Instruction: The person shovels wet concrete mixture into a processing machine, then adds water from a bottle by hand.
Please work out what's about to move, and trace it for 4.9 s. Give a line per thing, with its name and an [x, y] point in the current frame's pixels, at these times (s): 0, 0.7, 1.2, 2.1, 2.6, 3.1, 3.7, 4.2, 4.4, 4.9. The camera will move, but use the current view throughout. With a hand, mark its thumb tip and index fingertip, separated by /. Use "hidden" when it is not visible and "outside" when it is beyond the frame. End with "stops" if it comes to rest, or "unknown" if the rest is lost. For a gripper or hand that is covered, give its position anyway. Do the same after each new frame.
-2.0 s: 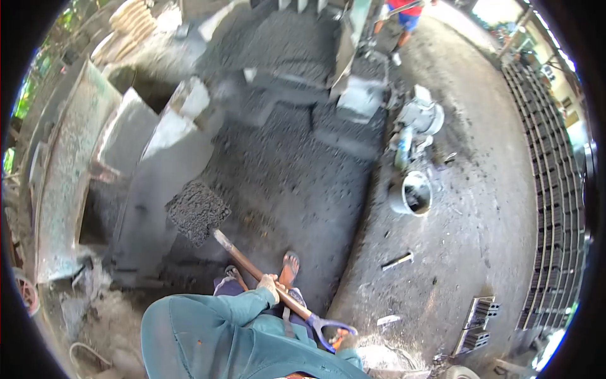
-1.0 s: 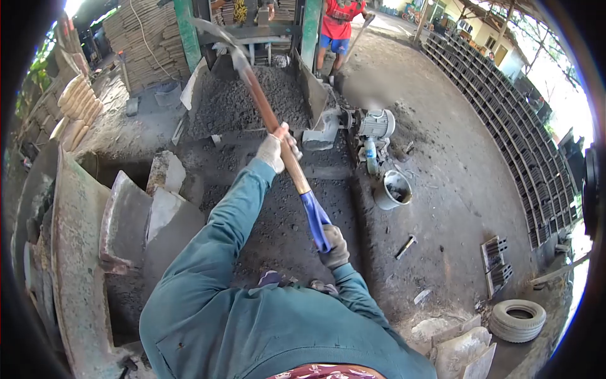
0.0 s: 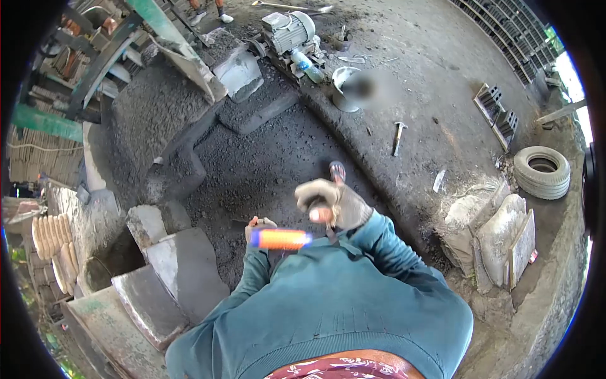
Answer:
shovel with wooden shaft and blue-orange grip: [265, 235] [299, 156] [299, 151] [341, 292] [360, 281] [356, 267] [358, 261] [359, 265] [361, 273] [364, 290]
clear plastic bottle with blue label: [308, 66] [304, 58] [305, 66] [258, 140] [229, 174] [226, 145] [257, 278] [260, 301] [243, 289] [237, 324]
left hand: [257, 217]/[257, 224] [295, 161]/[304, 164] [296, 146]/[303, 149] [330, 293]/[334, 287] [353, 281]/[357, 278] [354, 262]/[357, 260] [357, 256]/[359, 251] [356, 265]/[361, 260] [358, 272]/[363, 267] [360, 289]/[362, 286]
right hand: [311, 221]/[302, 195] [312, 68]/[316, 59] [305, 72]/[309, 67] [246, 143]/[252, 137] [224, 182]/[225, 168] [216, 150]/[213, 137] [261, 280]/[254, 275] [260, 300]/[253, 296] [245, 290]/[236, 285] [234, 317]/[227, 316]

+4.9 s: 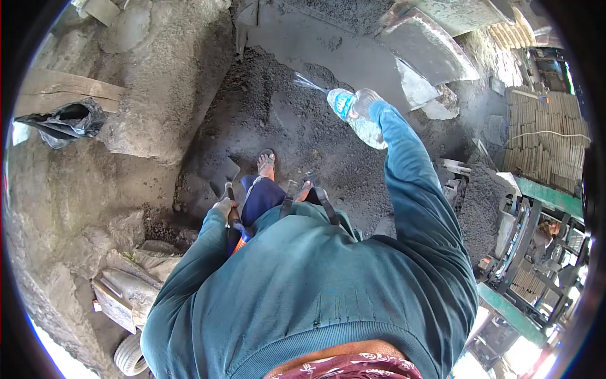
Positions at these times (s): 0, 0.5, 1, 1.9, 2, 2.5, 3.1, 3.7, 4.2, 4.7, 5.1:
shovel with wooden shaft and blue-orange grip: [231, 203] [225, 195] [234, 180] [282, 161] [297, 156] [363, 219] [370, 243] [418, 246] [401, 237] [445, 257] [481, 256]
clear plastic bottle with blue label: [357, 117] [391, 150] [404, 248] [459, 315] [442, 318] [369, 303] [370, 299] stops
left hand: [236, 202]/[235, 205] [229, 194]/[228, 197] [235, 186]/[232, 182] [282, 170]/[282, 161] [294, 167]/[292, 158] [364, 223]/[357, 219] [373, 245]/[366, 242] [404, 226]/[399, 228] [411, 260]/[410, 257] [450, 260]/[447, 259] [480, 254]/[480, 251]
right hand: [357, 115]/[361, 106] [391, 144]/[397, 139] [413, 244]/[418, 243] [464, 320]/[468, 317] [449, 320]/[456, 319] [370, 308]/[370, 314] [375, 298]/[371, 304] [431, 287]/[439, 278] [264, 306]/[265, 305] [329, 309]/[325, 304] [425, 291]/[420, 285]

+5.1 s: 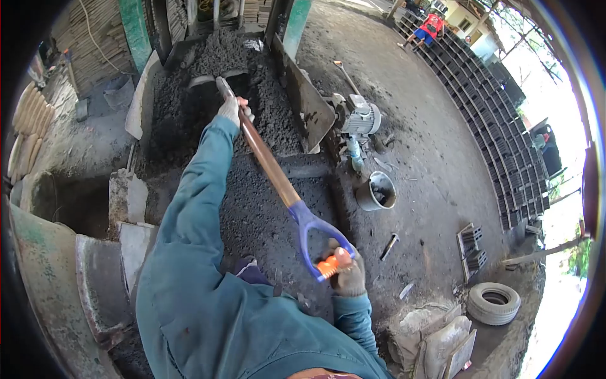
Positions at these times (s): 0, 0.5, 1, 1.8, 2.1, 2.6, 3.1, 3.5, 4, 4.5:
shovel with wooden shaft and blue-orange grip: [248, 128] [334, 232] [275, 143] [336, 219] [169, 161] [255, 129] [262, 322] outside outside outside
left hand: [246, 103]/[243, 107] [360, 247]/[354, 246] [269, 114]/[272, 123] [319, 187]/[373, 203] [190, 124]/[231, 112] [239, 98]/[239, 101] [251, 316]/[254, 318] [253, 368]/[257, 369] [213, 364]/[214, 363] [205, 373]/[205, 372]
right hand: [341, 250]/[334, 247] [407, 343]/[408, 341] [345, 270]/[346, 269] unknown

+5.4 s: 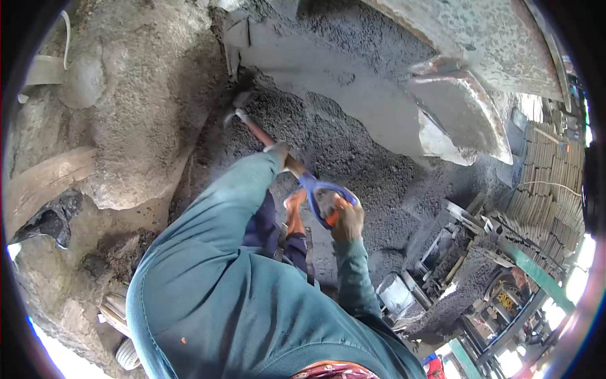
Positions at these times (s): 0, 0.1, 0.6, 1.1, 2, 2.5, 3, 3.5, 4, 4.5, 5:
shovel with wooden shaft and blue-orange grip: [275, 148] [296, 162] [398, 202] [381, 197] [232, 233] [215, 220] [252, 195] [357, 312] [227, 224] [268, 199] [355, 324]
left hand: [287, 147]/[285, 151] [308, 159]/[307, 163] [398, 177]/[391, 174] [387, 174]/[380, 179] [155, 280]/[170, 286] [175, 293]/[184, 295] [186, 249]/[191, 256] [223, 309]/[231, 301] [166, 284]/[175, 292] [198, 243]/[204, 251] [203, 306]/[210, 295]
right hand: [338, 195]/[342, 188] [358, 223]/[358, 218] [438, 333]/[449, 309] [424, 281]/[420, 273] [260, 199]/[265, 201] [213, 217]/[213, 218] [248, 188]/[252, 190] [391, 282]/[391, 281] [218, 219]/[220, 222] [267, 190]/[268, 191] [373, 293]/[371, 293]

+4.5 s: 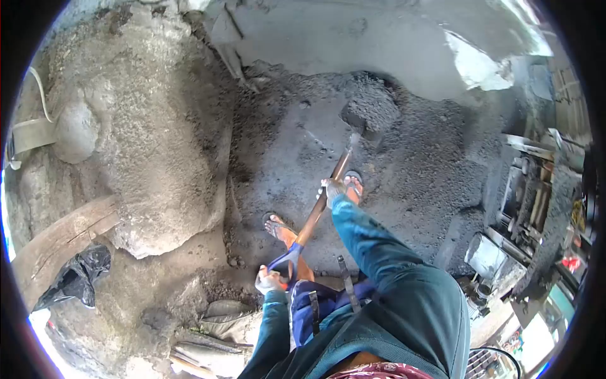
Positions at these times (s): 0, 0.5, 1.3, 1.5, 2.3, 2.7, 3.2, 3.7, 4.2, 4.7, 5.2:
shovel with wooden shaft and blue-orange grip: [328, 189] [500, 307] [393, 228] [380, 186] [495, 139] [462, 177] [395, 249] [400, 201] [378, 212] [463, 234] [359, 236]
left hand: [260, 266]/[269, 273] [269, 362]/[279, 339] [345, 166]/[343, 169] [340, 144]/[338, 147] [487, 155]/[478, 155] [445, 173]/[437, 172] [396, 254]/[395, 261] [397, 194]/[395, 194] [383, 214]/[378, 216] [472, 276]/[463, 275] [358, 246]/[356, 245]
right hand: [323, 179]/[325, 181] [507, 253]/[503, 254] [530, 302]/[535, 269] [509, 247]/[516, 216] [560, 256]/[557, 246] [495, 301]/[486, 278] [370, 347]/[373, 343] [390, 273]/[392, 273] [328, 301]/[331, 300] [363, 306]/[363, 307] [349, 319]/[353, 320]

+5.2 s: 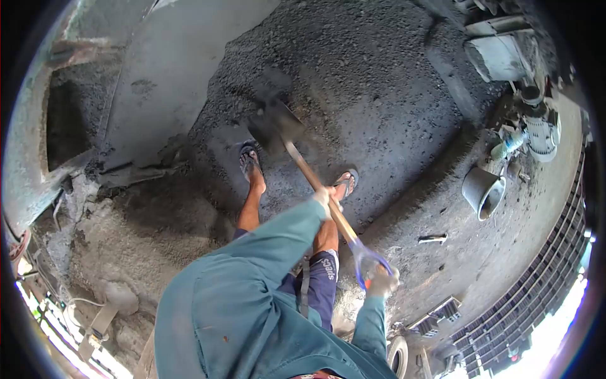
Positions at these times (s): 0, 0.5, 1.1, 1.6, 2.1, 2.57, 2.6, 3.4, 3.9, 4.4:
shovel with wooden shaft and blue-orange grip: [317, 186] [286, 178] [265, 169] [86, 192] [71, 190] [82, 170] [88, 170] [218, 228] [474, 246] hidden
left hand: [335, 190]/[332, 190] [313, 186]/[310, 188] [307, 180]/[308, 184] [110, 139]/[114, 145] [94, 134]/[95, 140] [99, 120]/[105, 121] [102, 124]/[109, 124] [222, 191]/[225, 196] [497, 226]/[479, 232] unknown
right hand: [378, 268]/[383, 266] [363, 267]/[366, 264] [419, 270]/[420, 270] [190, 326]/[198, 332] [152, 321]/[160, 327] [166, 275]/[168, 275] [179, 273]/[179, 272] [342, 329]/[343, 331] [414, 365]/[412, 352] [477, 337]/[478, 348]

